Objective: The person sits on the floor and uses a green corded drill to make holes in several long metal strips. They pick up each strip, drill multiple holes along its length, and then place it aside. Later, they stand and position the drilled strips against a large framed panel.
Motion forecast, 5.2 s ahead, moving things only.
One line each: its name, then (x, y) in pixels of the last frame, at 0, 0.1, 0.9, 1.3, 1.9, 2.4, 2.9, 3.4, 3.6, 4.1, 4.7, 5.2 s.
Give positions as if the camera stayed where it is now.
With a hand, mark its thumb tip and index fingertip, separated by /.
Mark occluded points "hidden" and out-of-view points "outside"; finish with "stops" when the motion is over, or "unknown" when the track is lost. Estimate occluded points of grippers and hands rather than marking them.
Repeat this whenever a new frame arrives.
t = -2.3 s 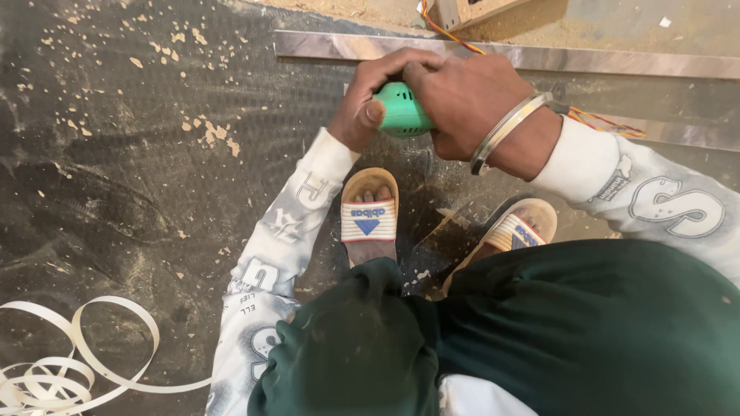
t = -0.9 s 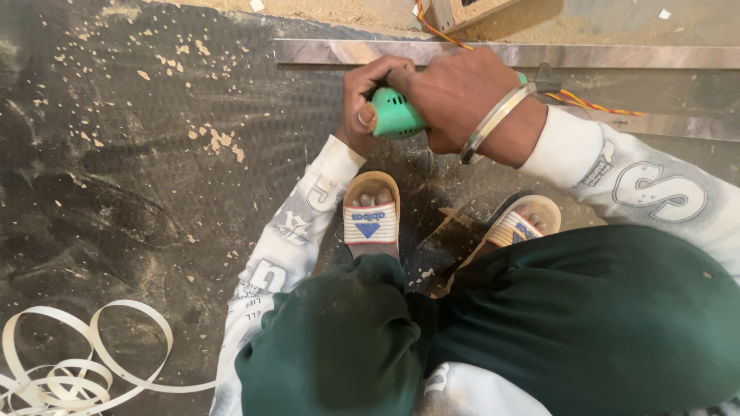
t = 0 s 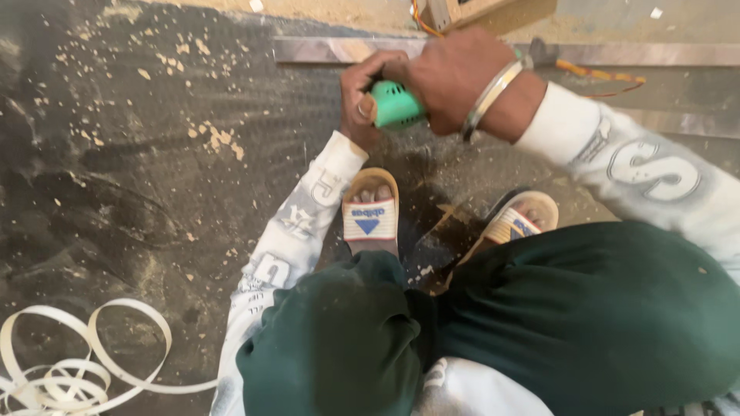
green corded drill: (400, 103) (401, 106) (483, 59) (667, 38) outside outside outside outside (727, 42) (695, 83) (719, 88) (713, 79)
long shiny metal strip: (636, 121) (636, 121) (514, 112) (530, 119) (294, 147) stops
long shiny metal strip: (567, 54) (567, 54) (567, 54) (567, 54) (567, 54) (509, 63) (387, 97) (408, 108) stops
left hand: (364, 106)/(405, 69) (364, 109)/(406, 68) (365, 103)/(361, 78) (346, 129)/(345, 101) (323, 85)/(321, 64) (380, 86)/(385, 65) (363, 94)/(367, 57) outside outside outside outside outside
right hand: (437, 106)/(404, 75) (436, 107)/(402, 77) (513, 88)/(490, 20) (678, 65)/(703, 7) outside outside outside outside (726, 71)/outside (698, 108)/outside (722, 113)/outside (707, 108)/outside

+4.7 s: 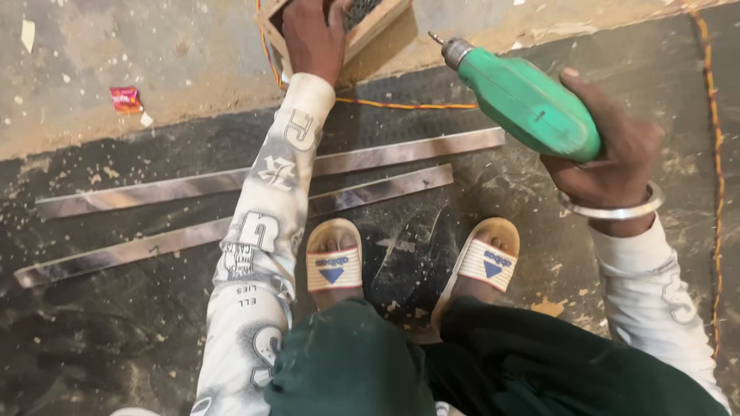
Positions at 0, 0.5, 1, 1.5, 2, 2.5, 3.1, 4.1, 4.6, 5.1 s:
green corded drill: (526, 104) (521, 95) (611, 128) (591, 163) (575, 158) (565, 163) (561, 167) (551, 166) stops
small dark screw: hidden (405, 39) (460, 72) hidden hidden hidden hidden hidden hidden hidden
left hand: outside (394, 34)/(397, 30) (447, 66)/(453, 57) (500, 140)/(503, 138) (501, 135)/(496, 143) (498, 130)/(490, 149) (556, 134)/(572, 151) (544, 116)/(548, 156) (532, 120)/(534, 144) (489, 93)/(495, 94)
right hand: (544, 125)/(567, 75) (534, 120)/(563, 66) (607, 158)/(650, 101) (620, 190)/(608, 130) (607, 188)/(592, 130) (594, 192)/(579, 133) (585, 197)/(575, 135) (582, 190)/(570, 137) (586, 186)/(569, 135) (583, 187)/(558, 138)

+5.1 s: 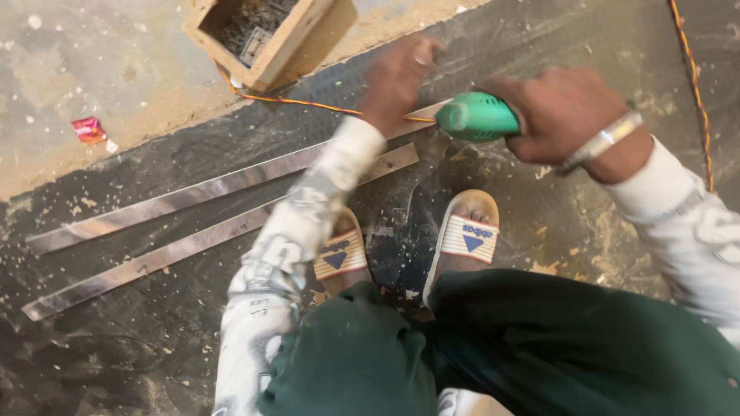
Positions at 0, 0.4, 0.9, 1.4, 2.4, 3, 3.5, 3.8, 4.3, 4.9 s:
green corded drill: (479, 117) (452, 73) (426, 51) (401, 30) (361, 71) (373, 79) (378, 77) (375, 83) (310, 145) (301, 160)
small dark screw: hidden hidden hidden hidden (287, 51) (300, 62) (296, 74) (294, 108) (283, 138) hidden
left hand: (418, 56)/(429, 57) (257, 25)/(255, 7) (244, 13)/(241, 1) (275, 16)/(280, 6) (273, 49)/(283, 36) (287, 65)/(292, 54) (284, 81)/(294, 71) (284, 109)/(291, 109) (272, 137)/(280, 133) (304, 140)/(316, 139)
right hand: (514, 135)/(480, 89) (483, 135)/(469, 30) (412, 15)/outside (447, 62)/outside (396, 94)/(367, 36) (405, 106)/(378, 43) (405, 106)/(383, 40) (415, 119)/(376, 42) (356, 164)/(294, 109) (339, 173)/(289, 130)

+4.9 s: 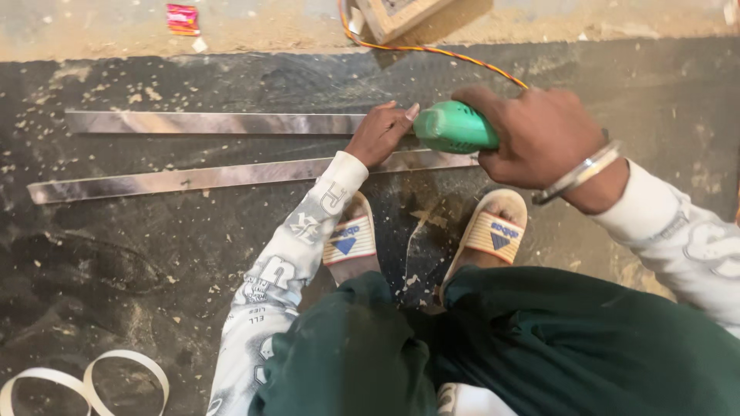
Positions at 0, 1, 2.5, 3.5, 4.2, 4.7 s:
green corded drill: (456, 127) (453, 131) (437, 133) (415, 129) (404, 140) (446, 125)
left hand: (413, 113)/(414, 117) (392, 109)/(433, 85) (400, 114)/(434, 98) unknown
right hand: (488, 152)/(460, 93) (487, 151)/(461, 98) (448, 152)/(437, 102) (443, 172)/(434, 92) (420, 188)/(432, 117) (454, 164)/(473, 99)

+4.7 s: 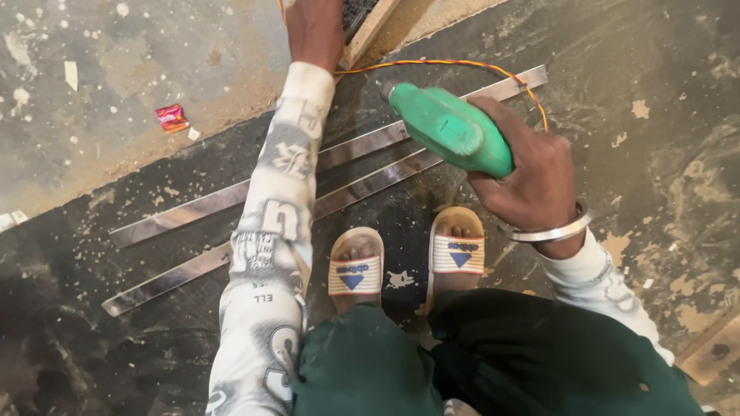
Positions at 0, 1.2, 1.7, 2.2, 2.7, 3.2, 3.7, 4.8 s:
green corded drill: (451, 129) (352, 176) (328, 185) (299, 183) (269, 199) (223, 219) (261, 221) (185, 223)
long shiny metal strip: (338, 154) (338, 154) (338, 154) (338, 154) (338, 154) (217, 203) (222, 211) (8, 323)
small dark screw: hidden (291, 135) (285, 150) (294, 174) hidden hidden hidden hidden
right hand: (471, 162)/(469, 99) (385, 197)/(357, 152) (359, 203)/(331, 163) (339, 191)/(294, 160) (307, 202)/(259, 174) (269, 209)/(197, 188) (324, 207)/(291, 184) (221, 215)/(161, 203)

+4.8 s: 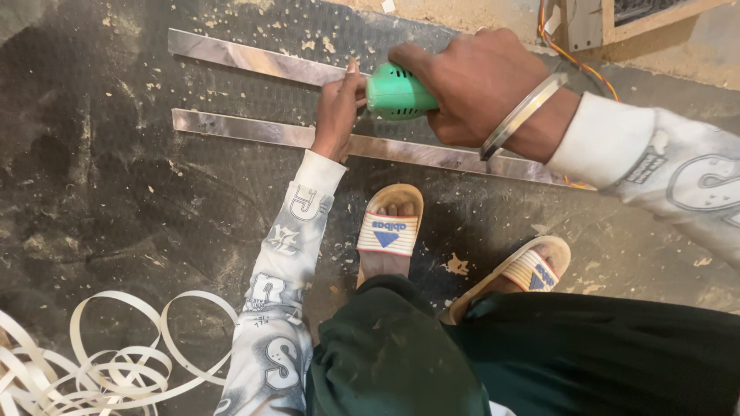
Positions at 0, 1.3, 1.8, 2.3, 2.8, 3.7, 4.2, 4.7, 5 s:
green corded drill: (402, 91) (392, 90) (385, 91) (440, 102) (663, 126) outside outside outside outside
long shiny metal strip: (364, 83) (364, 83) (364, 83) (404, 96) (592, 145) (653, 148) stops
small dark screw: hidden hidden hidden hidden hidden hidden hidden outside (555, 22)
left hand: (350, 64)/(378, 85) (349, 77)/(399, 47) (341, 75)/(393, 48) (326, 98)/(334, 67) (492, 140)/(511, 116) outside outside outside (544, 11)/(544, 8)
right hand: (440, 107)/(403, 55) (441, 100)/(419, 60) (435, 109)/(403, 58) (478, 111)/(449, 77) (701, 170)/(708, 78) outside outside outside outside

